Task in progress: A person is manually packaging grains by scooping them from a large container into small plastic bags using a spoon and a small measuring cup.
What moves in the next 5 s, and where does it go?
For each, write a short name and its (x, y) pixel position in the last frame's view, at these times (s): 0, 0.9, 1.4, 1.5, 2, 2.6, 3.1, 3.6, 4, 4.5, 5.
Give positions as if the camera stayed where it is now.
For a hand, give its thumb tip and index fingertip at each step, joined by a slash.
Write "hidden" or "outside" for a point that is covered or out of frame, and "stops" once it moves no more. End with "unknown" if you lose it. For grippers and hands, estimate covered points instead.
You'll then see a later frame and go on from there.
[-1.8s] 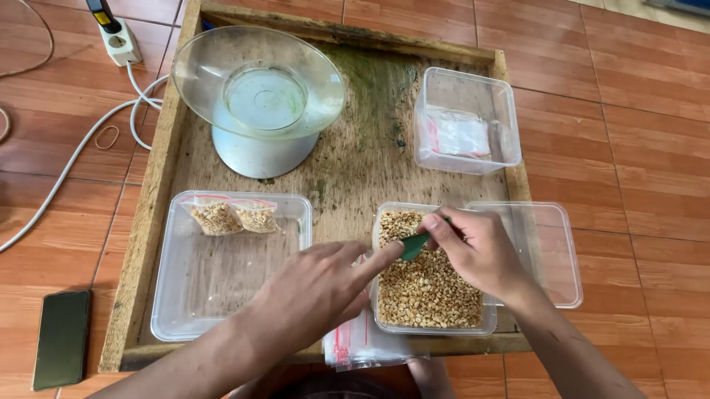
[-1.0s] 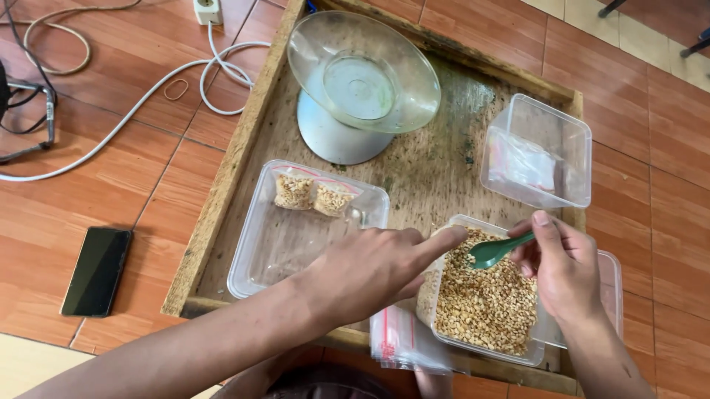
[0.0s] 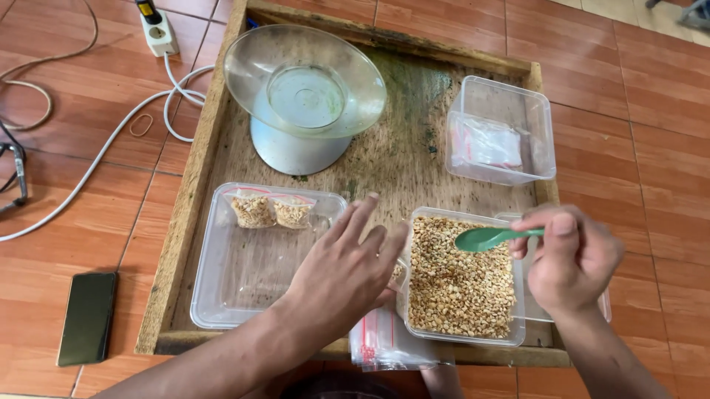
green plastic spoon: (493, 236) (453, 254) (496, 273) (510, 279) (510, 279) (510, 279) (510, 279) (510, 279) (510, 279) (510, 279) (468, 253)
small zip bag of grains: (397, 273) (418, 249) (530, 212) (537, 211) (531, 221) (520, 233) (513, 221) (515, 215) (500, 223) (430, 232) (406, 255)
left hand: (389, 293)/(400, 218) (420, 270)/(435, 234) (512, 257)/(535, 184) (501, 246)/(517, 194) (509, 251)/(509, 226) (518, 267)/(517, 214) (496, 255)/(503, 230) (489, 262)/(489, 231) (485, 245)/(497, 199) (468, 266)/(448, 190) (426, 286)/(417, 229)
right hand: (554, 222)/(518, 231) (430, 268)/(436, 208) (506, 251)/(519, 181) (516, 249)/(530, 186) (511, 270)/(515, 242) (530, 258)/(521, 236) (513, 279)/(502, 214) (503, 269)/(493, 249) (509, 253)/(499, 229) (520, 220)/(501, 196) (458, 232)/(451, 241)

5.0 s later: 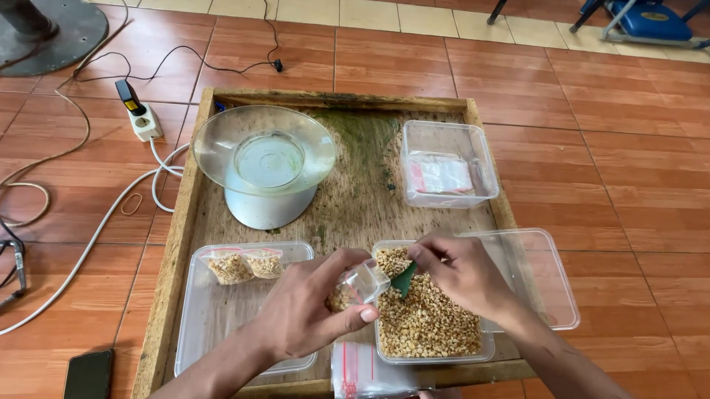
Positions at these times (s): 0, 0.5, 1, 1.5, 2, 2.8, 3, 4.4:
green plastic spoon: (406, 276) (403, 279) (429, 257) (454, 238) (400, 280) (424, 272) (444, 254) (431, 258)
left hand: (375, 312)/(368, 262) (385, 314)/(368, 268) (387, 309)/(366, 268) (389, 305)/(365, 266) (379, 308)/(364, 263) (395, 306)/(370, 267) (392, 302)/(367, 264) (393, 311)/(371, 271)
right hand: (415, 258)/(413, 267) (404, 274)/(400, 276) (450, 230)/(439, 238) (485, 230)/(470, 223) (413, 264)/(408, 275) (451, 273)/(437, 265) (473, 252)/(460, 246) (447, 235)/(438, 241)

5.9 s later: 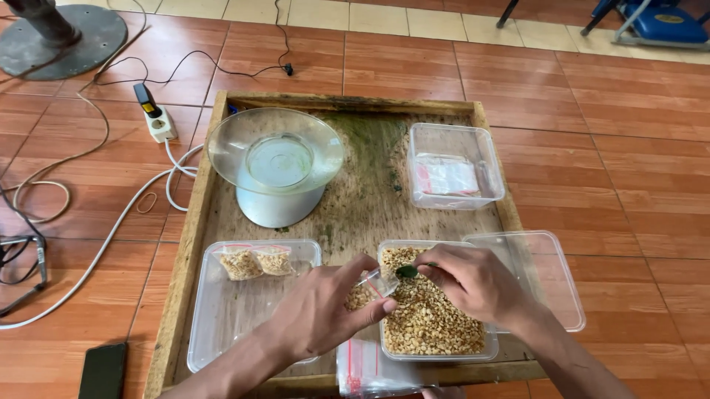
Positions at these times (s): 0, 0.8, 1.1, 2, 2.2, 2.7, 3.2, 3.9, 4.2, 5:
green plastic spoon: (408, 272) (446, 246) (429, 259) (438, 251) (423, 252) (404, 255) (454, 253) (460, 253) (452, 269) (441, 267)
left hand: (392, 303)/(370, 273) (388, 306)/(366, 273) (392, 315)/(371, 270) (388, 316)/(373, 276) (387, 316)/(372, 275) stops
right hand: (433, 269)/(419, 269) (456, 240)/(454, 242) (434, 255)/(432, 259) (448, 250)/(445, 252) (431, 267)/(430, 263) (423, 274)/(415, 265) (466, 255)/(462, 254) (475, 247)/(469, 255) (457, 254)/(458, 265) (460, 259)/(452, 264)

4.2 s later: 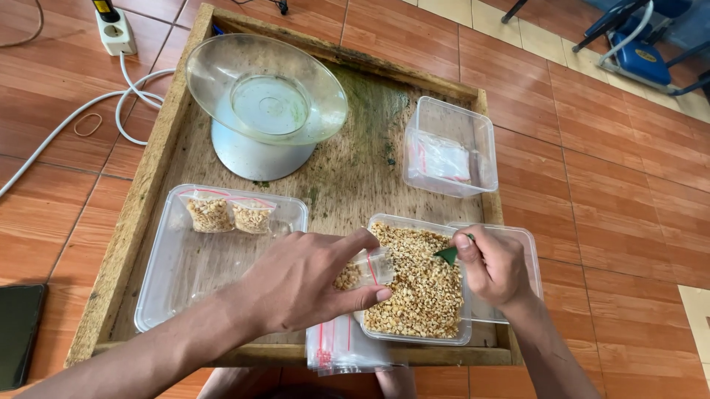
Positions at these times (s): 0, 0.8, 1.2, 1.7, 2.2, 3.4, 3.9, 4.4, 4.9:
green plastic spoon: (449, 253) (436, 249) (417, 243) (413, 245) (433, 259) (428, 237) (425, 239) (418, 229) (413, 245)
small zip bag of grains: (363, 272) (362, 272) (359, 274) (359, 275) (359, 281) (351, 283) (354, 283) (353, 278) (353, 268)
left hand: (384, 292)/(366, 248) (382, 293)/(365, 247) (381, 295)/(362, 250) (380, 296)/(363, 251) (379, 302)/(364, 261) (376, 302)/(357, 260) (383, 303)/(361, 268) (373, 294)/(358, 258) (360, 276)/(354, 258)
right hand: (458, 239)/(454, 250) (458, 245)/(448, 248) (439, 254)/(429, 247) (436, 251)/(426, 249) (450, 241)/(440, 253) (447, 237)/(440, 238) (441, 245)/(437, 242) (437, 246)/(433, 238) (427, 251)/(431, 257)

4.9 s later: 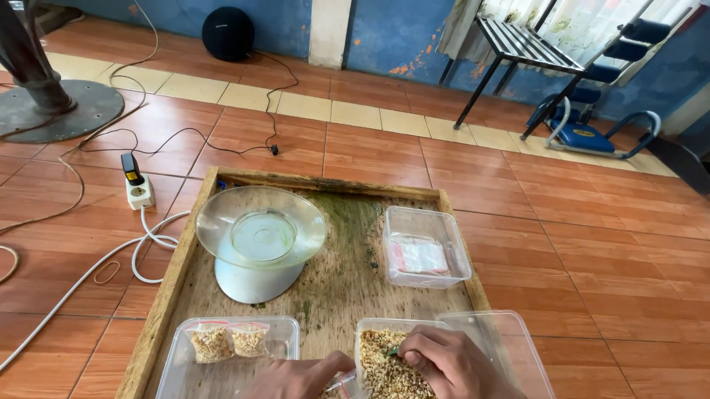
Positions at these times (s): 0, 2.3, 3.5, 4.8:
green plastic spoon: (393, 351) (425, 356) (427, 339) (421, 347)
small zip bag of grains: (342, 385) (342, 381) (336, 396) outside
left hand: (349, 392)/(342, 373) (346, 382)/(347, 379) outside/(346, 366) outside/(346, 377)
right hand: (405, 356)/(412, 361) (436, 347)/(435, 356) (444, 316)/(431, 327) (432, 320)/(424, 334)

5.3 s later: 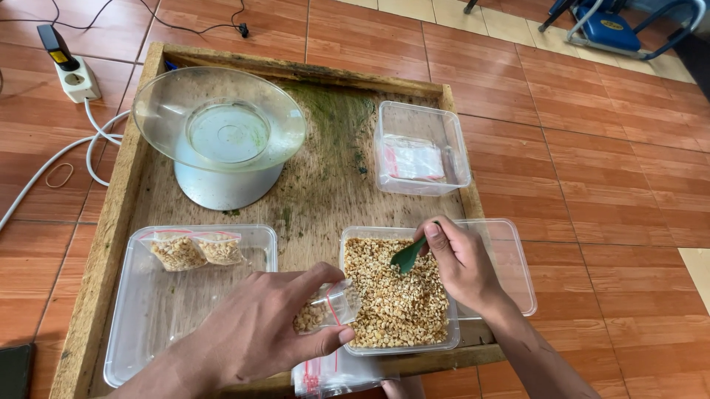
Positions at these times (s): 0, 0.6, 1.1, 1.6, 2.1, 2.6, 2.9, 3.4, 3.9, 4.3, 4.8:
green plastic spoon: (409, 255) (412, 254) (420, 255) (422, 250) (426, 239) (411, 254) (425, 249) (401, 260) (406, 250) (413, 254) (422, 250)
small zip bag of grains: (326, 308) (327, 310) (326, 306) (347, 292) (323, 294) (323, 294) (338, 290) (344, 288) (307, 304) (320, 295) (345, 290)
left hand: (348, 330)/(334, 285) (348, 330)/(334, 285) (349, 324)/(335, 282) (374, 311)/(353, 269) (343, 325)/(347, 271) (334, 326)/(349, 254) (354, 309)/(349, 269) (365, 303)/(352, 267) (318, 337)/(330, 280) (333, 322)/(341, 272) (364, 305)/(355, 270)
right hand: (427, 230)/(415, 245) (434, 228)/(418, 242) (439, 220)/(425, 236) (473, 222)/(441, 231) (462, 229)/(439, 229) (422, 228)/(413, 243) (448, 215)/(435, 229) (451, 256)/(423, 251) (421, 237)/(412, 244) (429, 225)/(418, 237) (463, 224)/(438, 231)

